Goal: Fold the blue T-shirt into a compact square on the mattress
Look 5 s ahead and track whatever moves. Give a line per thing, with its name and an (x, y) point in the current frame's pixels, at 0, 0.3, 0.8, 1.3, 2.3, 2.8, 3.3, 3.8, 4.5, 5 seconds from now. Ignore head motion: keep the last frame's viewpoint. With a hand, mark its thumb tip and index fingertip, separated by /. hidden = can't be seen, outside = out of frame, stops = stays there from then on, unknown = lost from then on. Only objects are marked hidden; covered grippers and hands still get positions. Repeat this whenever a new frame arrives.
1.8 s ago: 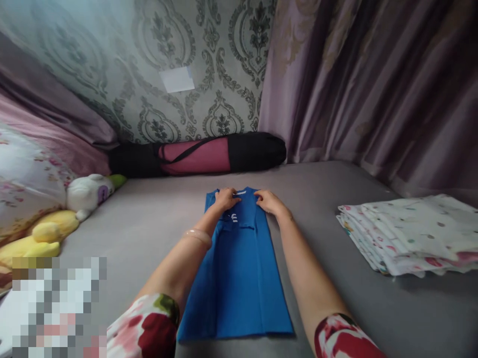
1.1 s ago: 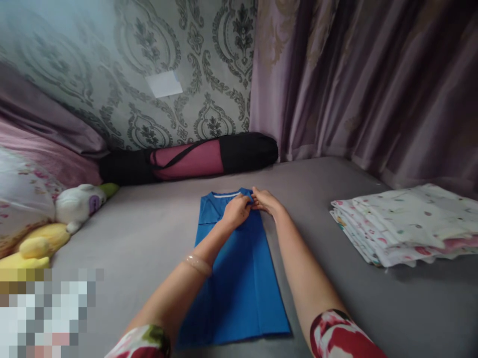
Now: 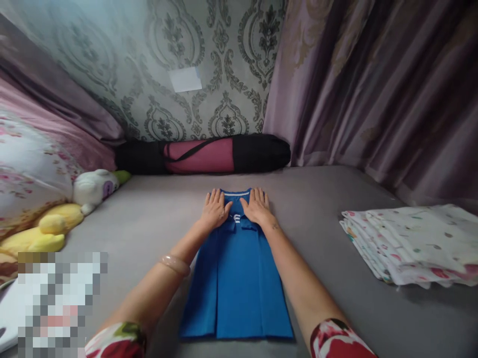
blue T-shirt: (238, 259) (238, 259) (238, 259) (238, 259) (238, 259) (233, 261) (234, 259) (233, 242) (237, 235) (235, 237)
left hand: (231, 204)/(224, 194) (230, 206)/(222, 196) (235, 216)/(224, 204) (231, 267)/(222, 241) (224, 344)/(219, 286) (199, 345)/(215, 325) (178, 320)/(204, 304) (197, 279)/(203, 272) (202, 255)/(200, 247) (222, 270)/(226, 248)
right hand: (243, 199)/(253, 190) (244, 202)/(254, 193) (240, 215)/(248, 201) (240, 267)/(249, 240) (255, 339)/(254, 292) (277, 339)/(269, 333) (289, 323)/(265, 306) (274, 271)/(271, 273) (273, 260)/(273, 247) (236, 287)/(228, 257)

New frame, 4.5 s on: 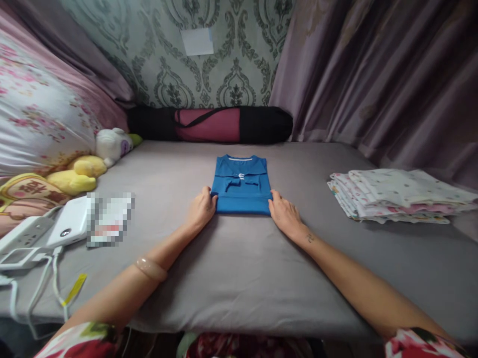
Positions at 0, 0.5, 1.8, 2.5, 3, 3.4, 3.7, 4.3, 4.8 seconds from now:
blue T-shirt: (242, 187) (242, 186) (241, 186) (240, 187) (241, 181) (242, 184) (242, 189) (242, 207) (242, 196)
left hand: (214, 197)/(212, 192) (232, 205)/(234, 193) (224, 210)/(228, 195) (226, 217)/(231, 204) (227, 199)/(227, 198) (209, 206)/(225, 197) (206, 212)/(225, 204) (206, 218)/(210, 218) (215, 181)/(217, 180)
right hand: (271, 202)/(271, 195) (242, 215)/(236, 197) (258, 214)/(248, 200) (260, 216)/(253, 199) (263, 210)/(255, 198) (278, 207)/(258, 196) (283, 211)/(259, 202) (283, 226)/(269, 224) (269, 184)/(269, 188)

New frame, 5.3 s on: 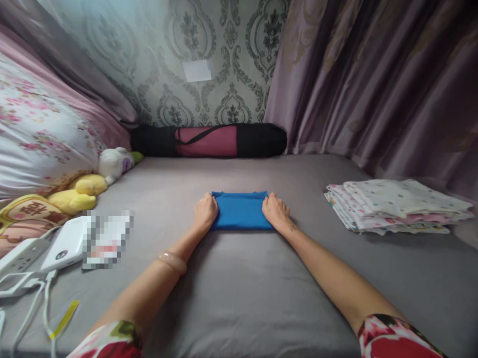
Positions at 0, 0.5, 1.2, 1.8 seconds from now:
left hand: (214, 198)/(212, 200) (224, 200)/(224, 195) (239, 209)/(235, 197) (232, 203)/(229, 194)
right hand: (267, 199)/(270, 200) (257, 198)/(256, 196) (241, 211)/(238, 198) (235, 209)/(235, 197)

